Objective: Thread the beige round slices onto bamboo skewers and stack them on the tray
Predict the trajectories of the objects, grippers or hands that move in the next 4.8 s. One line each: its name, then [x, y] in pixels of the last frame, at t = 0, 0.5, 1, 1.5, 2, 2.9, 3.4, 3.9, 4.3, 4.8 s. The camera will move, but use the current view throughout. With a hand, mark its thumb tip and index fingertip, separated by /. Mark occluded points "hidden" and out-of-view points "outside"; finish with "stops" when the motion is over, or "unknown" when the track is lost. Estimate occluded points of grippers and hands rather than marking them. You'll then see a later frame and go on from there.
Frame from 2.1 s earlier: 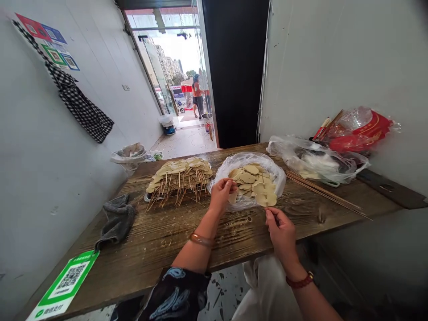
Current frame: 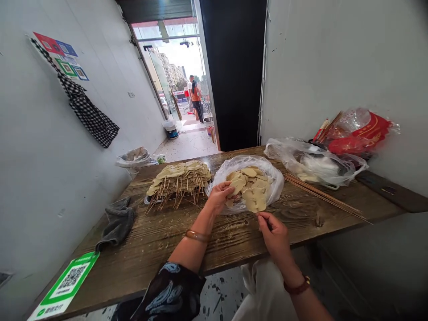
bamboo skewer threaded with beige slices: [255, 200] [254, 201] [253, 202] [252, 202] [252, 202] [252, 203] [252, 203] [252, 204] [245, 208] [241, 210]
beige round slice: hidden hidden hidden hidden hidden hidden hidden [231, 191] [228, 186] [228, 183]
left hand: [236, 188]/[234, 185] [237, 193]/[235, 186] [236, 196]/[238, 193] [234, 195]/[238, 196] [233, 193]/[236, 196] [232, 192]/[234, 191] [232, 190]/[234, 192] [227, 184]/[226, 186] [226, 185]/[222, 184] [225, 184]/[221, 184]
right hand: [260, 218]/[256, 216] [259, 218]/[256, 217] [257, 219]/[255, 218] [258, 219]/[254, 217] [257, 220]/[254, 219] [256, 220]/[253, 219] [256, 220]/[253, 219] [256, 220]/[253, 218] [253, 224]/[249, 224] [251, 225]/[247, 227]

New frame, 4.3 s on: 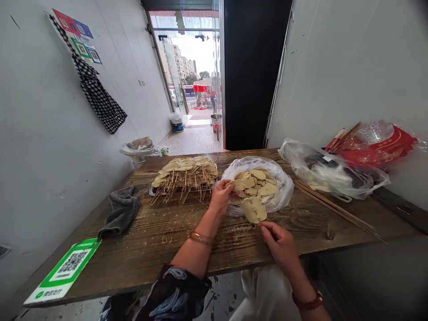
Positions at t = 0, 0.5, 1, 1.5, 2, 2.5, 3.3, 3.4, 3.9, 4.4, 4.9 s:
beige round slice: [238, 185] [238, 182] [240, 179] [241, 178] [242, 185] [242, 186] [243, 186] [243, 186] [245, 188] [249, 190] [248, 192]
left hand: [237, 184]/[232, 183] [236, 183]/[231, 182] [237, 184]/[232, 183] [240, 185]/[235, 186] [240, 186]/[236, 186] [240, 186]/[235, 186] [241, 188]/[235, 187] [242, 188]/[236, 188] [244, 189]/[239, 189] [246, 189]/[245, 190] [246, 190]/[246, 191]

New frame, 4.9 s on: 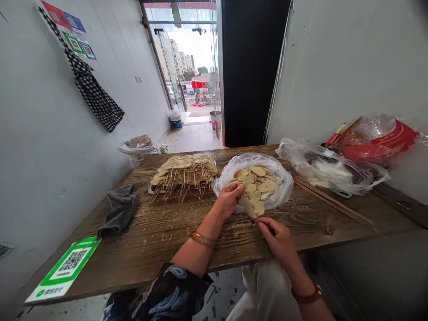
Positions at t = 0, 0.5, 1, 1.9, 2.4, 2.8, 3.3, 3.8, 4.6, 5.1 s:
bamboo skewer threaded with beige slices: [252, 203] [251, 201] [253, 202] [256, 201] [258, 202] [271, 197] [276, 196] [273, 195] [269, 196] [253, 205]
beige round slice: [247, 189] [247, 188] [250, 190] [253, 193] [255, 195] [270, 190] [274, 189] [272, 188] [266, 189] [250, 196]
left hand: [245, 187]/[246, 188] [246, 187]/[246, 187] [249, 188]/[250, 190] [255, 193]/[256, 190] [258, 195]/[262, 193] [243, 183]/[246, 184] [245, 192]/[248, 189] [247, 186]/[248, 188] [242, 183]/[241, 184] [238, 182]/[237, 180]
right hand: [261, 224]/[255, 223] [262, 221]/[256, 222] [262, 220]/[258, 220] [263, 220]/[258, 222] [264, 219]/[260, 224] [275, 218]/[269, 216] [279, 217]/[273, 215] [279, 217]/[271, 214] [274, 218]/[268, 217] [263, 224]/[259, 226]

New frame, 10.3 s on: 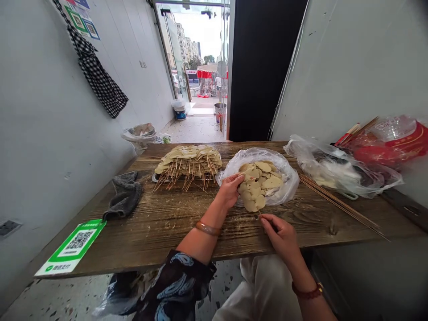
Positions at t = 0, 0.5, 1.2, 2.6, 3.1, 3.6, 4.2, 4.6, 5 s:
bamboo skewer threaded with beige slices: [252, 194] [254, 195] [258, 191] [171, 162] [166, 159] [178, 151] stops
right hand: [264, 220]/[259, 219] [263, 218]/[259, 219] [267, 218]/[263, 215] [167, 163]/[171, 165] [164, 165]/[162, 164] [197, 164]/[194, 162] [326, 186]/[321, 187] [325, 193]/[325, 187] [326, 195]/[322, 195]

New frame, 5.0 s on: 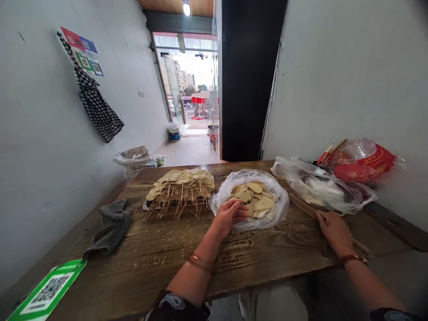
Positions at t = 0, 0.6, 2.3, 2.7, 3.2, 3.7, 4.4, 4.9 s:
bare bamboo skewer: hidden hidden hidden [324, 217] [313, 215] [318, 232] [257, 244] [274, 222]
left hand: [241, 202]/[243, 203] [242, 200]/[243, 201] [246, 202]/[246, 202] [246, 202]/[246, 203] [241, 200]/[242, 202] [240, 200]/[242, 203] [251, 213]/[249, 218] [245, 203]/[245, 205]
right hand: [318, 215]/[315, 215] [322, 212]/[319, 210] [407, 258]/[408, 245] [340, 227]/[337, 220] [310, 222]/[314, 228] [329, 258]/[325, 245] [264, 265]/[258, 256] [278, 230]/[274, 226]

